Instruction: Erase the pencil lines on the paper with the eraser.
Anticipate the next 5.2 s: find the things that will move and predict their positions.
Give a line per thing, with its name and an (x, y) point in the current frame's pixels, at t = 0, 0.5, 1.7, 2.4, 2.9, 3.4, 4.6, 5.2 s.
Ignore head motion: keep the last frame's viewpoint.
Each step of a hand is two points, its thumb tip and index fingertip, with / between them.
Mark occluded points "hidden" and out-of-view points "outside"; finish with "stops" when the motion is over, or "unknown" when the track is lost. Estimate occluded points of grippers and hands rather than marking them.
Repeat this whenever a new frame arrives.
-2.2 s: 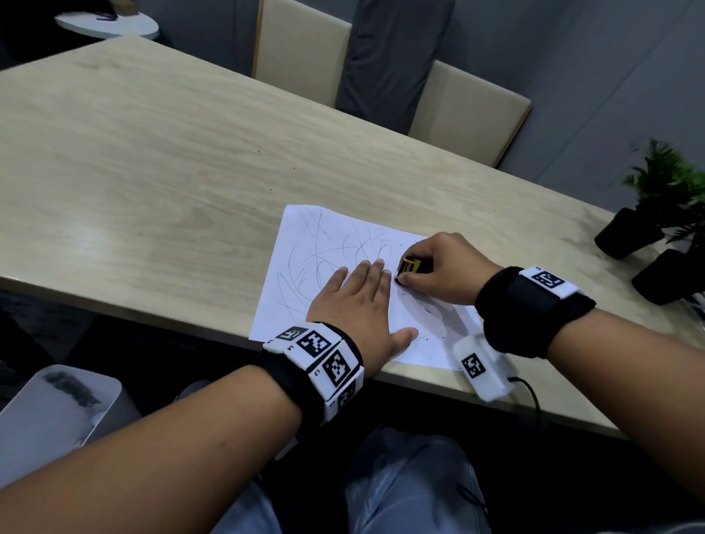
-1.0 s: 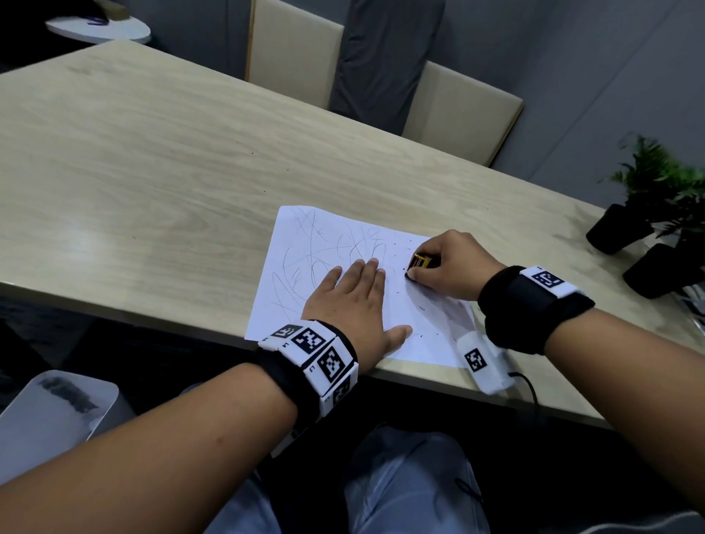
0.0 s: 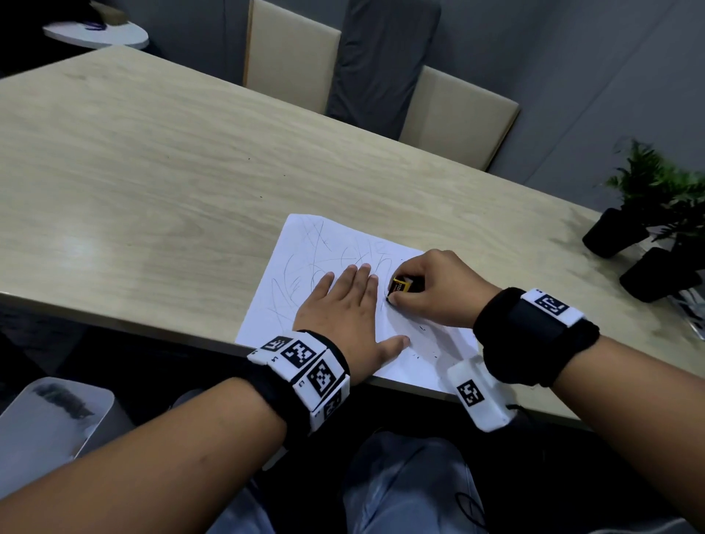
black eraser with yellow sleeve: (403, 285) (409, 272) (412, 260) (394, 282) (403, 263) (400, 261) (418, 267) (409, 251)
left hand: (403, 330)/(373, 268) (403, 331)/(372, 269) (403, 332)/(372, 269) (404, 332)/(373, 269) (404, 331)/(372, 268) (403, 331)/(372, 268) (401, 315)/(372, 254) (402, 323)/(371, 259)
right hand: (398, 293)/(405, 299) (400, 281)/(407, 287) (402, 271)/(404, 273) (391, 289)/(393, 290) (392, 272)/(392, 273) (392, 278)/(390, 279) (410, 277)/(409, 277) (400, 265)/(399, 266)

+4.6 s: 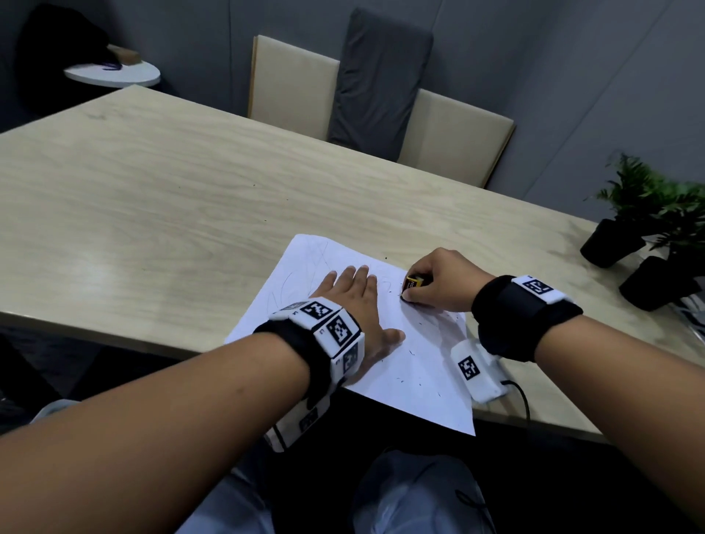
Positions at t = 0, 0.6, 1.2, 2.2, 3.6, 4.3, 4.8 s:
black eraser with yellow sleeve: (415, 283) (406, 268) (398, 274) (408, 268) (394, 253) (385, 248) (393, 261)
right hand: (408, 292)/(407, 293) (398, 281)/(398, 282) (392, 281)/(393, 283) (399, 281)/(400, 283) (387, 263)/(389, 266) (384, 257)/(389, 262) (393, 267)/(402, 274)

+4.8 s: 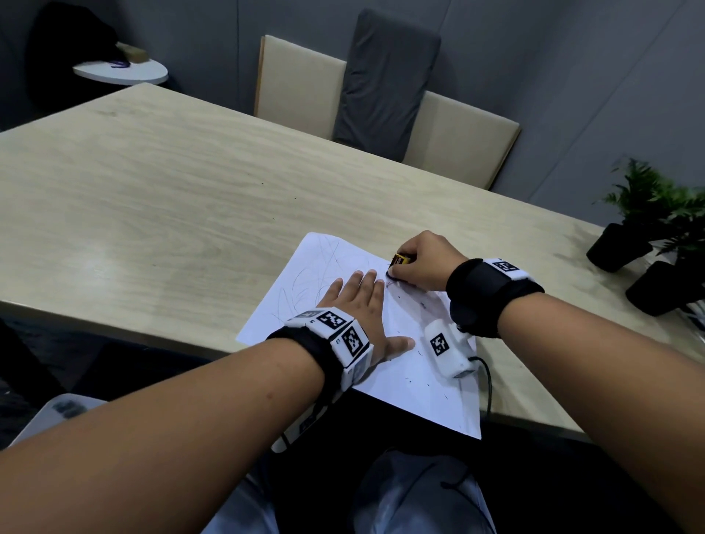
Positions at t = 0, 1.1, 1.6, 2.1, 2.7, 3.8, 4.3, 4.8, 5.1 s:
black eraser with yellow sleeve: (400, 261) (392, 258) (394, 251) (384, 258) (390, 248) (400, 262) (396, 271) (412, 266) (401, 283)
left hand: (409, 335)/(379, 274) (407, 336)/(366, 270) stops
right hand: (401, 267)/(409, 274) (387, 266)/(389, 270) (391, 260)/(392, 262) (383, 265)/(384, 269) (386, 257)/(386, 260) (395, 273)/(400, 279) (393, 279)/(399, 286) (408, 276)/(414, 281) (398, 291)/(398, 295)

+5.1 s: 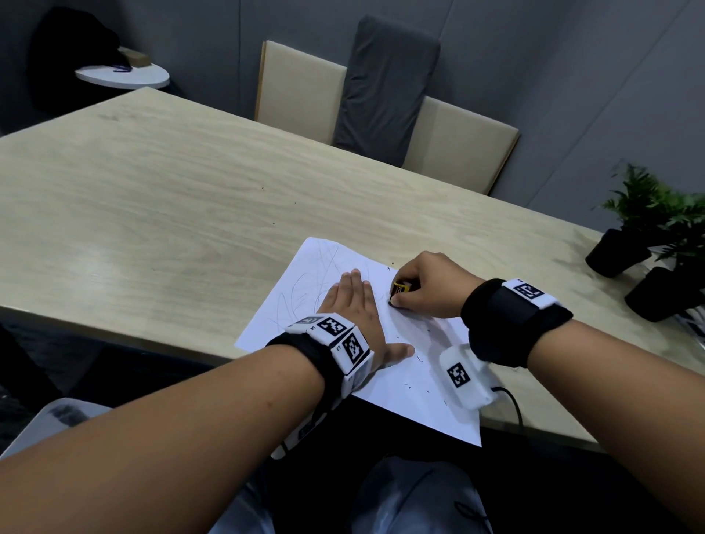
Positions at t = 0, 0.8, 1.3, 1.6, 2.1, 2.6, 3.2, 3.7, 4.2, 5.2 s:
black eraser with yellow sleeve: (401, 288) (410, 277) (399, 279) (397, 276) (394, 287) (410, 279) (390, 296) (395, 316) (389, 292) (393, 299)
left hand: (406, 342)/(361, 275) (406, 344)/(362, 275) (406, 344)/(363, 276) (407, 344)/(362, 276) (407, 343)/(362, 275) (406, 345)/(362, 276) (407, 342)/(363, 274) (408, 343)/(362, 274) (409, 343)/(362, 274) (392, 356)/(356, 284)
right hand: (398, 296)/(398, 300) (405, 285)/(407, 290) (391, 291)/(394, 295) (392, 285)/(397, 291) (393, 294)/(397, 297) (405, 288)/(406, 292) (386, 304)/(389, 307) (392, 321)/(405, 322) (387, 301)/(393, 306) (391, 306)/(405, 312)

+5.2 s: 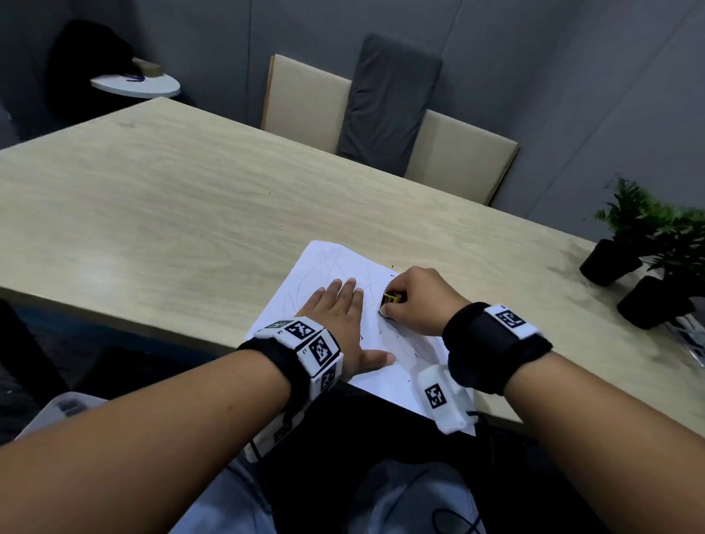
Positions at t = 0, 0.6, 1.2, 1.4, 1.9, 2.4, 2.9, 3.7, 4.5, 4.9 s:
black eraser with yellow sleeve: (392, 298) (390, 320) (382, 299) (385, 317) (388, 290) (388, 288) (390, 310) (380, 291) (373, 302) (375, 308)
right hand: (390, 305)/(403, 311) (391, 327)/(408, 330) (378, 306)/(388, 311) (384, 323)/(397, 325) (383, 301)/(390, 304) (382, 297)/(392, 298) (389, 322)/(402, 322) (380, 303)/(393, 306) (373, 313)/(389, 317) (374, 320)/(384, 324)

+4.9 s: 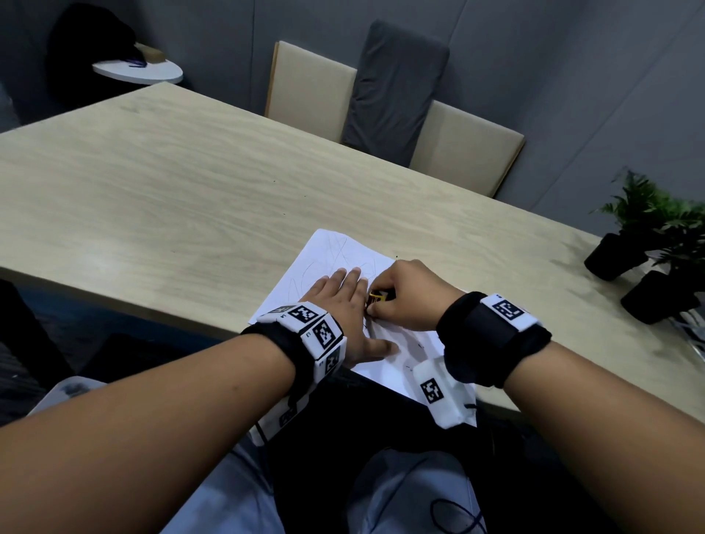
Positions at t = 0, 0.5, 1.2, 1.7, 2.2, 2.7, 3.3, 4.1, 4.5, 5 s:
black eraser with yellow sleeve: (379, 297) (392, 314) (388, 311) (421, 307) (403, 329) (397, 322) (402, 319) (397, 321) (387, 329) (404, 328)
white paper with pencil scribbles: (372, 323) (372, 323) (372, 323) (379, 312) (383, 311) (398, 299) stops
left hand: (394, 341)/(364, 272) (395, 343)/(363, 273) (393, 342)/(363, 273) (371, 313)/(354, 261) (360, 354)/(341, 318) (370, 346)/(375, 292) (373, 345)/(372, 289) (374, 343)/(368, 286) (367, 333)/(366, 289) (360, 329)/(368, 287)
right hand: (378, 309)/(388, 313) (389, 327)/(393, 330) (388, 320)/(397, 324) (414, 315)/(421, 317) (394, 331)/(403, 342) (389, 324)/(395, 333) (392, 320)/(398, 332) (390, 321)/(396, 334) (378, 330)/(386, 342) (394, 330)/(400, 339)

